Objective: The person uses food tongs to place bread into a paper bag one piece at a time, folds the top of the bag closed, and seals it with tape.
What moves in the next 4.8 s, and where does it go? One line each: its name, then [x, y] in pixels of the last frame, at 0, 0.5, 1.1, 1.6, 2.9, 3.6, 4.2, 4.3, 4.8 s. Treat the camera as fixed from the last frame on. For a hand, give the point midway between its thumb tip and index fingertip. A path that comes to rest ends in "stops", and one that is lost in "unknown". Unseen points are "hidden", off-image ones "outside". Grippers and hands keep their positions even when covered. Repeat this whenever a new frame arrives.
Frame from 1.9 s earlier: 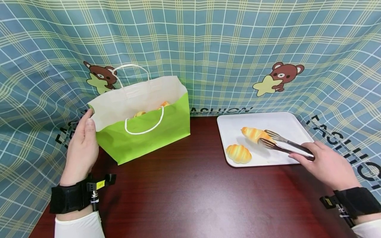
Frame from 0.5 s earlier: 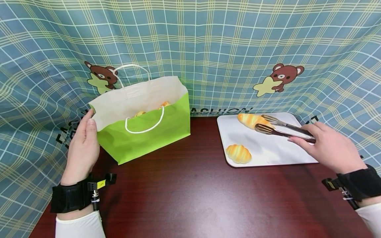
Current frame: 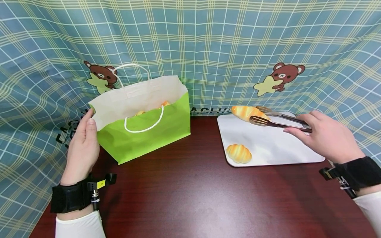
metal food tongs: [280, 120] [271, 111] [254, 98] [242, 86] [191, 74] [155, 87] [142, 98] [143, 99] [141, 101]
long striped croissant: [249, 114] [239, 107] [222, 97] [209, 88] [164, 84] [137, 99] [133, 108] stops
right hand: [294, 128] [283, 118] [267, 102] [258, 89] [206, 74] [168, 80] [154, 90] [153, 92] [152, 96]

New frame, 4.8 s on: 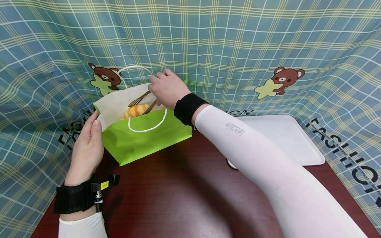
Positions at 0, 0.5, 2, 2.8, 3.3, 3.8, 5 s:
metal food tongs: [145, 102] [147, 100] [215, 81] [254, 114] [263, 139] [262, 149] [260, 157]
right hand: [156, 98] [158, 97] [227, 85] [265, 121] [272, 144] [271, 155] [268, 163]

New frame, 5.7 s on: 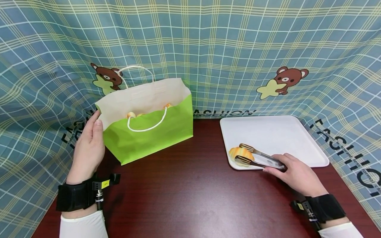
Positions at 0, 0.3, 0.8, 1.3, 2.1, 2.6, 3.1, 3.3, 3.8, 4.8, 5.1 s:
metal food tongs: [261, 159] [261, 159] [261, 158] [261, 156] [262, 155] [263, 153] [263, 152] [264, 151] [262, 145] [259, 116] [258, 107]
short plump croissant: [241, 156] [241, 156] [241, 156] [241, 153] [242, 151] [242, 148] [242, 147] [243, 146] [241, 140] [235, 113] [234, 105]
right hand: [270, 165] [270, 165] [271, 164] [271, 162] [271, 161] [272, 160] [273, 160] [273, 158] [272, 152] [269, 123] [270, 114]

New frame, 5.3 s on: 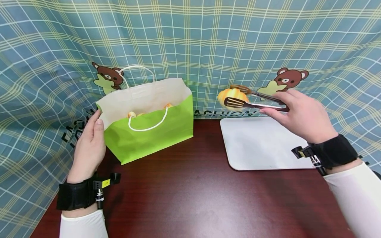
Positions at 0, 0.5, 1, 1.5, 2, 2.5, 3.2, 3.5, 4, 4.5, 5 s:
metal food tongs: [256, 100] [245, 88] [217, 81] [182, 85] [166, 93] [158, 101] [163, 93] [172, 83] [198, 83] [214, 113] [211, 132]
short plump croissant: [233, 99] [221, 90] [196, 85] [166, 90] [155, 97] [150, 104] [150, 112] stops
right hand: [269, 107] [258, 95] [230, 83] [196, 87] [179, 95] [171, 102] [174, 96] [184, 85] [211, 88] [223, 120] [217, 144]

